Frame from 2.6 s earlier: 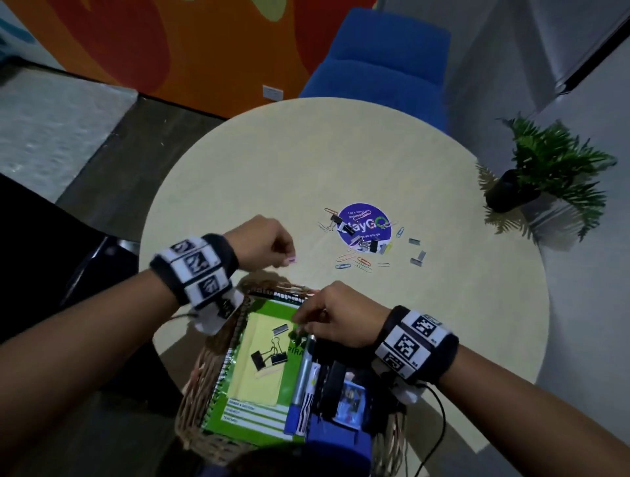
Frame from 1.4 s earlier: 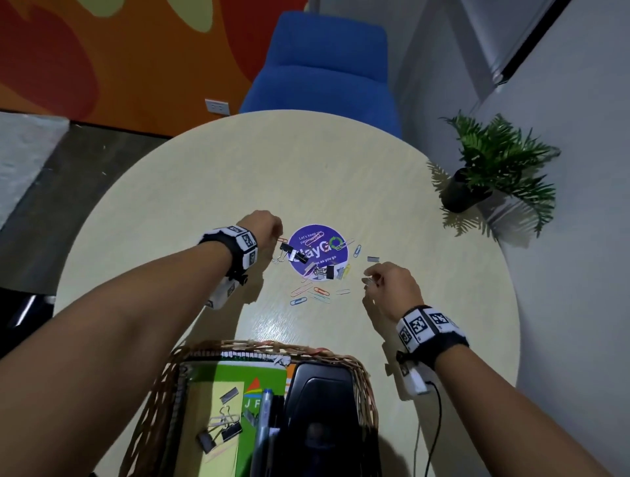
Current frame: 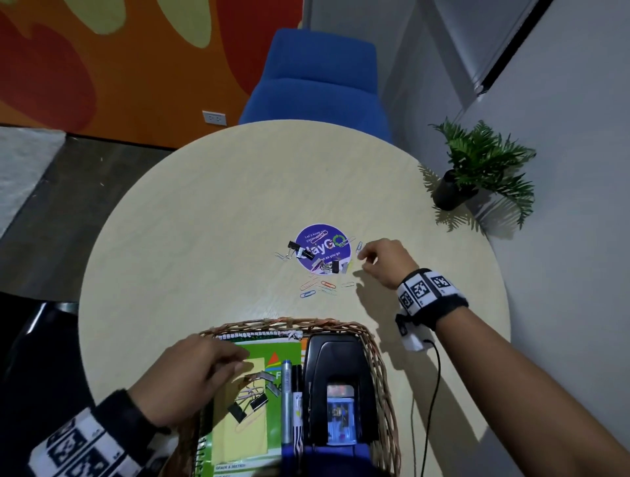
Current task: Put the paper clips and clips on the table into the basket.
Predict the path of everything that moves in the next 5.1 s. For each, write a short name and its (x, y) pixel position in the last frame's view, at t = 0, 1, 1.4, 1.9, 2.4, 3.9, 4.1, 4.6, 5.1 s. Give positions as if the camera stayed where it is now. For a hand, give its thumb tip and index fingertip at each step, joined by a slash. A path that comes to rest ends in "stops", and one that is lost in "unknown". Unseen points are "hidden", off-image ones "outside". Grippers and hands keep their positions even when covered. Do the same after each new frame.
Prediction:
black binder clip: (293, 246) (293, 246) (293, 246) (293, 246) (293, 246) (240, 318) (238, 364) (236, 389) (236, 389)
strip of staples: (369, 252) (369, 252) (369, 252) (369, 252) (369, 252) (338, 275) (290, 337) hidden hidden
strip of staples: hidden (376, 272) (381, 266) (281, 356) hidden hidden hidden hidden hidden
pink paper clip: (309, 283) (314, 279) (317, 263) (251, 347) hidden hidden hidden hidden hidden
left hand: (242, 368)/(251, 361) (308, 282)/(301, 271) (310, 260)/(311, 257) (252, 347)/(257, 339) (250, 296)/(253, 290) (244, 325)/(245, 321) (241, 368)/(248, 359) (240, 295)/(243, 286) (308, 254)/(314, 244)
right hand: (364, 268)/(359, 262) (382, 281)/(372, 274) (381, 272)/(372, 267) (288, 351)/(281, 348) (291, 332)/(284, 319) (340, 279)/(336, 276) (295, 330)/(288, 330) (274, 344)/(263, 332) (342, 272)/(335, 261)

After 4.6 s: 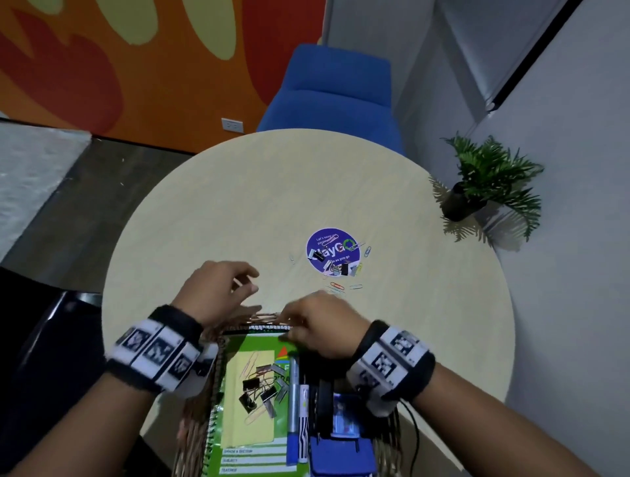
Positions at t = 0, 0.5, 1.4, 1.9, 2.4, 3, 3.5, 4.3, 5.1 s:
black binder clip: (318, 256) (322, 261) (295, 255) (248, 351) (262, 381) stops
black binder clip: (345, 269) (344, 267) (354, 262) (292, 341) (279, 384) stops
blue paper clip: (367, 251) (367, 251) (367, 251) (367, 251) (367, 251) (367, 251) (367, 251) (367, 251) (374, 268)
left hand: (256, 288)/(259, 280) (319, 256)/(325, 247) (297, 259)/(302, 252) (251, 360)/(259, 345) (287, 255)/(286, 246) (304, 269)/(304, 259) (300, 254)/(306, 257) (255, 275)/(261, 267) (291, 257)/(283, 260)
right hand: (286, 335)/(276, 324) (351, 275)/(345, 264) (359, 270)/(353, 260) (294, 349)/(282, 334) (341, 283)/(334, 264) (350, 275)/(348, 273) (352, 268)/(349, 265) (292, 334)/(278, 328) (383, 273)/(374, 273)

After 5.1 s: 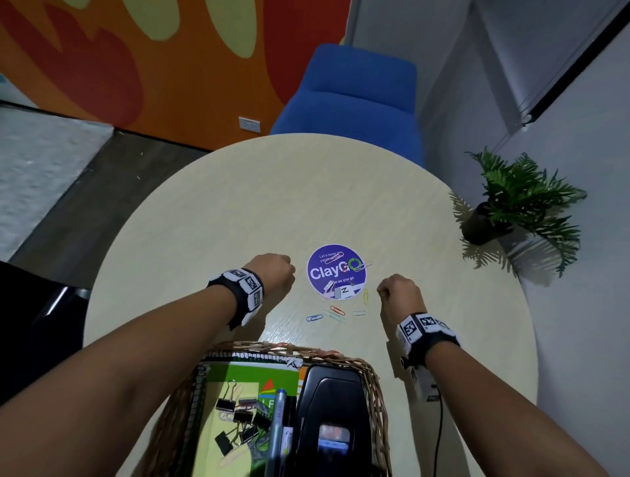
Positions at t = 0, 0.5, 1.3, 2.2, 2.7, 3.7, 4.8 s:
blue paper clip: (381, 292) (380, 306) hidden hidden hidden hidden hidden
left hand: (289, 275)/(281, 276) (267, 272)/(273, 269) (238, 321)/(244, 310) (330, 287)/(331, 280) (332, 276)/(334, 281) (236, 323)/(244, 323) (307, 310)/(305, 308)
right hand: (390, 300)/(380, 298) (392, 307)/(381, 309) (275, 386)/(272, 383) (367, 280)/(362, 273) (370, 284)/(370, 279) (269, 394)/(258, 399) (365, 316)/(365, 319)

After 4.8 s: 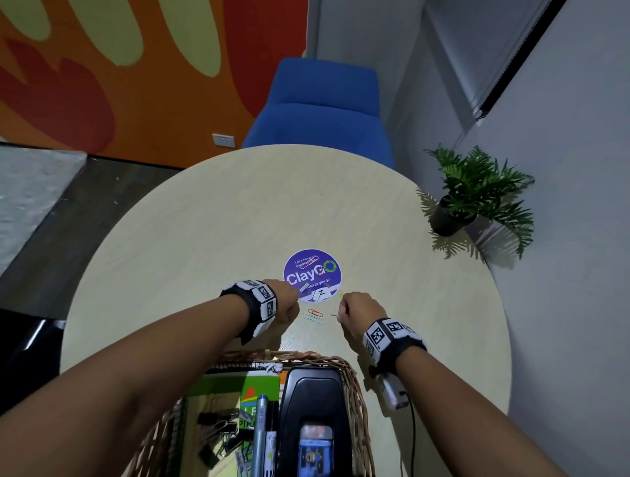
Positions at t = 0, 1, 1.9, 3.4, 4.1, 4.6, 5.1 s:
white paper clip: (336, 315) (220, 450) hidden hidden hidden hidden hidden
yellow paper clip: (334, 306) (334, 306) (334, 306) (334, 306) (341, 297) (342, 306) (320, 327)
left hand: (285, 315)/(283, 314) (198, 376)/(211, 370) (307, 260)/(302, 259) (192, 396)/(204, 380) (307, 296)/(301, 290) (307, 300)/(304, 283) (246, 344)/(255, 346)
right hand: (343, 315)/(343, 318) (234, 441)/(219, 440) (320, 318)/(325, 319) (257, 400)/(247, 391) (341, 296)/(351, 293) (350, 304)/(352, 304) (330, 330)/(322, 332)

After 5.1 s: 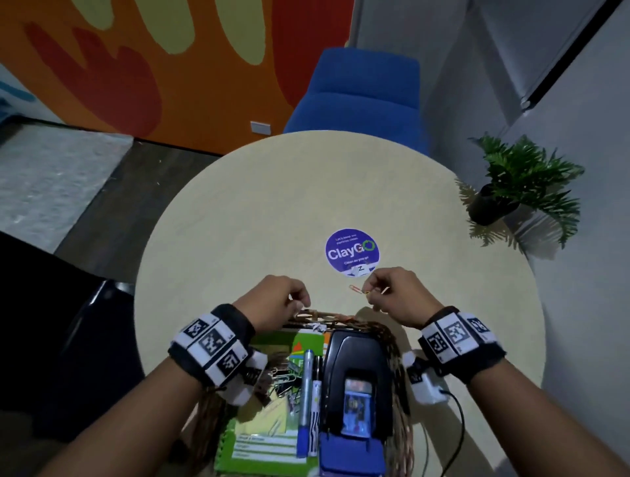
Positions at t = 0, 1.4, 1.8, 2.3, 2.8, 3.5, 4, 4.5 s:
wicker basket of stationery: (307, 398) (307, 398) (307, 398) (307, 398) (307, 398) (307, 398) (319, 392) (326, 380)
left hand: (301, 300)/(308, 303) (367, 248)/(354, 245) (361, 245)/(356, 246) (286, 332)/(283, 332) (253, 332)/(260, 326) (231, 369)/(237, 359) (216, 404)/(214, 362) (214, 448)/(218, 396)
right hand: (375, 295)/(369, 296) (360, 292)/(366, 289) (376, 289)/(368, 294) (376, 286)/(378, 292) (297, 358)/(297, 359) (353, 275)/(353, 274) (294, 350)/(286, 348) (354, 349)/(349, 306)

